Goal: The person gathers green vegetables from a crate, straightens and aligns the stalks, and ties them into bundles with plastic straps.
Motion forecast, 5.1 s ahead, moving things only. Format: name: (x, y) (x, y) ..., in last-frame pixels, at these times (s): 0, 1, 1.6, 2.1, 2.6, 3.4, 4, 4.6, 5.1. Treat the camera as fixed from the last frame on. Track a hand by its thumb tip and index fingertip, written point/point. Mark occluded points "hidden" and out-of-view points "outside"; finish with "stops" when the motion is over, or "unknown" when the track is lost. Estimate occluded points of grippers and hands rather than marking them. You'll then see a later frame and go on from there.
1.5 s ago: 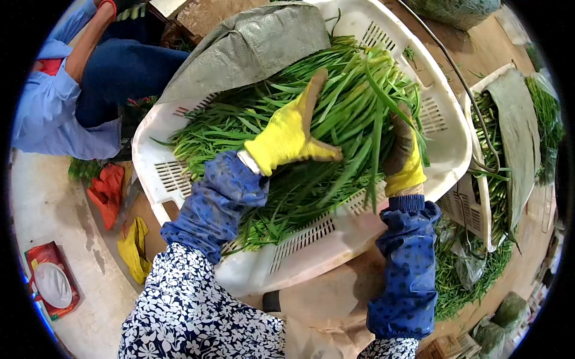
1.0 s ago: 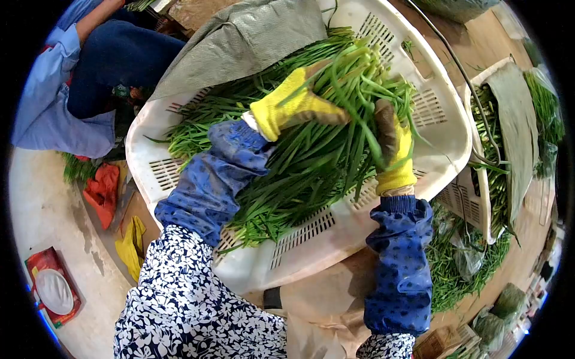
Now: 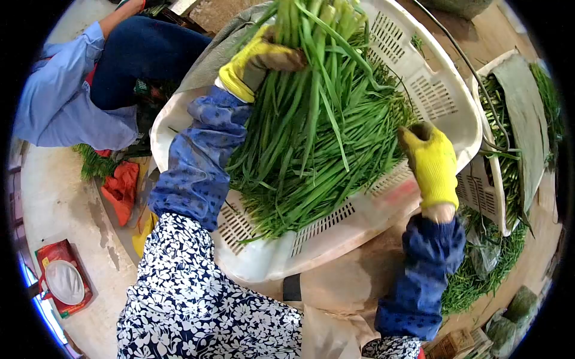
bunch of green garlic chives: (295, 88) (339, 192) (345, 318) (390, 302) (435, 305) (414, 297) (389, 255) (372, 249) (379, 251)
left hand: (310, 67)/(319, 31) (372, 121)/(366, 112) (451, 234)/(458, 200) (337, 335)/(336, 324) (384, 347)/(399, 325) (338, 334)/(343, 328) (296, 303)/(313, 277) (298, 291)/(307, 269) (297, 283)/(311, 263)
right hand: (398, 131)/(413, 126) (397, 166)/(413, 145) (447, 344)/(457, 323) (467, 290)/(469, 272) (369, 331)/(414, 312) (367, 320)/(393, 302) (438, 277)/(446, 268) (440, 267)/(455, 258) (465, 266)/(467, 250)

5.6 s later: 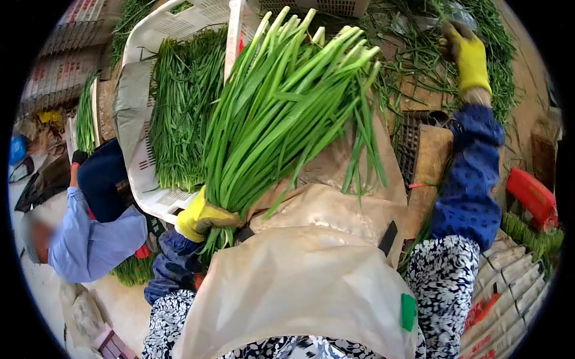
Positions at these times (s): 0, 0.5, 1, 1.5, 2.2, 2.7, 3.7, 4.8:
left hand: (240, 222)/(245, 189) (239, 220)/(243, 189) (215, 213)/(239, 215) (240, 215)/(241, 209) (214, 208)/(237, 217) (244, 222)/(252, 183) (242, 220)/(244, 204) (233, 211)/(237, 212)
right hand: (436, 24)/(437, 17) (352, 60)/(351, 40) (436, 31)/(443, 28) (402, 62)/(402, 51) (392, 69)/(388, 69) (370, 73)/(355, 55) (412, 42)/(417, 29) (373, 76)/(367, 75)

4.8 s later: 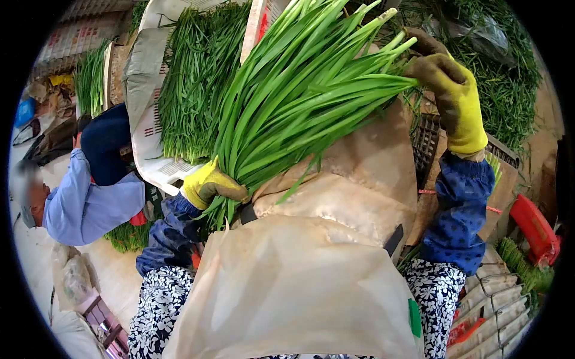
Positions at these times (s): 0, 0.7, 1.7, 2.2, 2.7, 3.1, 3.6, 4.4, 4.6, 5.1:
bunch of green garlic chives: (289, 103) (309, 102) (300, 96) (300, 108) (299, 113) (311, 110) (323, 90) (337, 121) (318, 118) (338, 117)
left hand: (236, 192)/(241, 194) (251, 198)/(260, 170) (245, 203)/(252, 183) (246, 207)/(250, 192) (247, 214)/(261, 159) (252, 204)/(262, 164) (249, 185)/(244, 154) (236, 178)/(277, 143) (238, 176)/(269, 140) (259, 173)/(277, 136)
right hand: (417, 70)/(409, 67) (439, 103)/(434, 95) (394, 21)/(394, 24) (417, 83)/(418, 68) (407, 80)/(411, 72) (530, 85)/(511, 60) (450, 44)/(442, 36) (456, 95)/(453, 66) (379, 88)/(387, 72) (458, 63)/(469, 52)

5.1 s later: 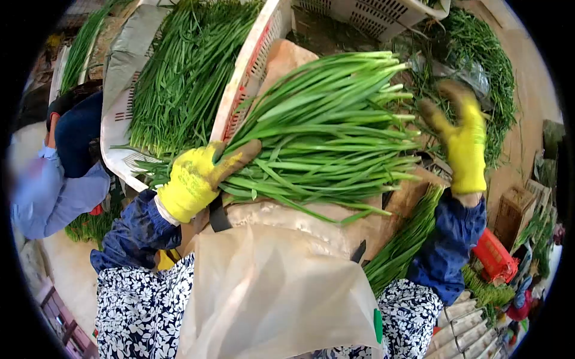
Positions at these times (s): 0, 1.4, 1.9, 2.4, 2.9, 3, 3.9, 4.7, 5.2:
bunch of green garlic chives: (314, 135) (307, 131) (308, 132) (314, 137) (313, 136) (316, 129) (300, 124) (301, 130) (310, 130)
left hand: (232, 176)/(257, 144) (224, 171)/(230, 129) (222, 176)/(231, 132) (227, 172)/(230, 131) (240, 178)/(229, 128) (233, 172)/(228, 124) (246, 183)/(229, 126) (240, 184)/(231, 126) (232, 174)/(225, 120)
right hand: (431, 104)/(443, 95) (438, 93)/(462, 75) (432, 41)/(441, 40) (401, 63)/(395, 49) (386, 164)/(396, 140) (390, 146)/(393, 133) (367, 106)/(397, 75) (378, 101)/(390, 62) (477, 68)/(462, 60)

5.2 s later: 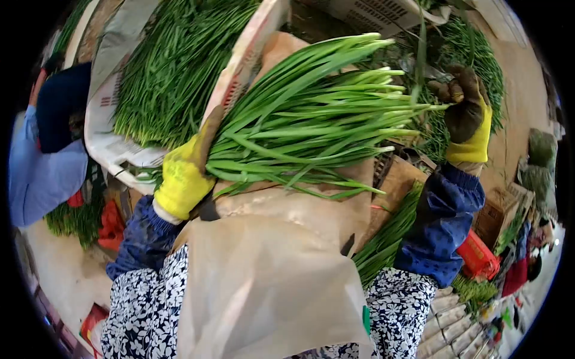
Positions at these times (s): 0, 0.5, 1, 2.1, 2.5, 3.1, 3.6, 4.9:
bunch of green garlic chives: (298, 121) (299, 118) (294, 119) (292, 118) (287, 117) (289, 119) (276, 120) (248, 137)
left hand: (220, 163)/(216, 109) (223, 164)/(222, 112) (229, 170)/(220, 112) (223, 161)/(217, 110) (219, 162)/(215, 113) (218, 163)/(216, 113) (188, 150)/(209, 98) (167, 127)/(224, 71)
right hand: (466, 73)/(452, 65) (410, 126)/(424, 84) (405, 116)/(405, 89) (354, 111)/(386, 99) (366, 94)/(366, 95) (417, 90)/(414, 86) (316, 198)/(290, 194) (301, 214)/(329, 136)

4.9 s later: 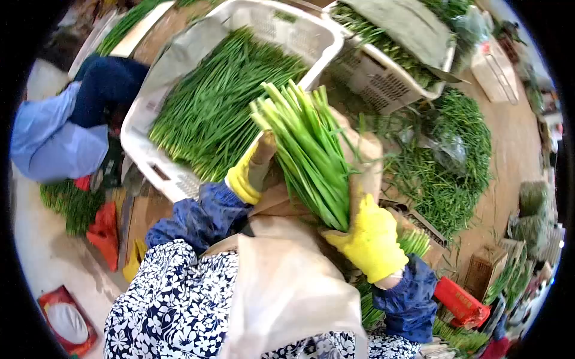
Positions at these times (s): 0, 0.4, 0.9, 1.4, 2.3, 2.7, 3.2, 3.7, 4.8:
bunch of green garlic chives: (313, 162) (300, 170) (306, 161) (314, 161) (312, 161) (316, 166) (315, 163) (314, 167) (334, 180)
left hand: (270, 132)/(303, 113) (265, 125)/(283, 119) (273, 121)/(293, 110) (290, 124)/(301, 118) (293, 115)/(315, 107) (295, 110)/(314, 94) (296, 113)/(318, 104) (299, 114)/(320, 106) (329, 113)/(344, 113)
right hand: (333, 232)/(363, 173) (327, 159)/(339, 124) (362, 104)/(360, 103) (357, 113)/(361, 88) (327, 114)/(327, 102) (315, 116)/(322, 109) (311, 114)/(315, 106) (349, 84)/(338, 92) (327, 90)/(321, 84)

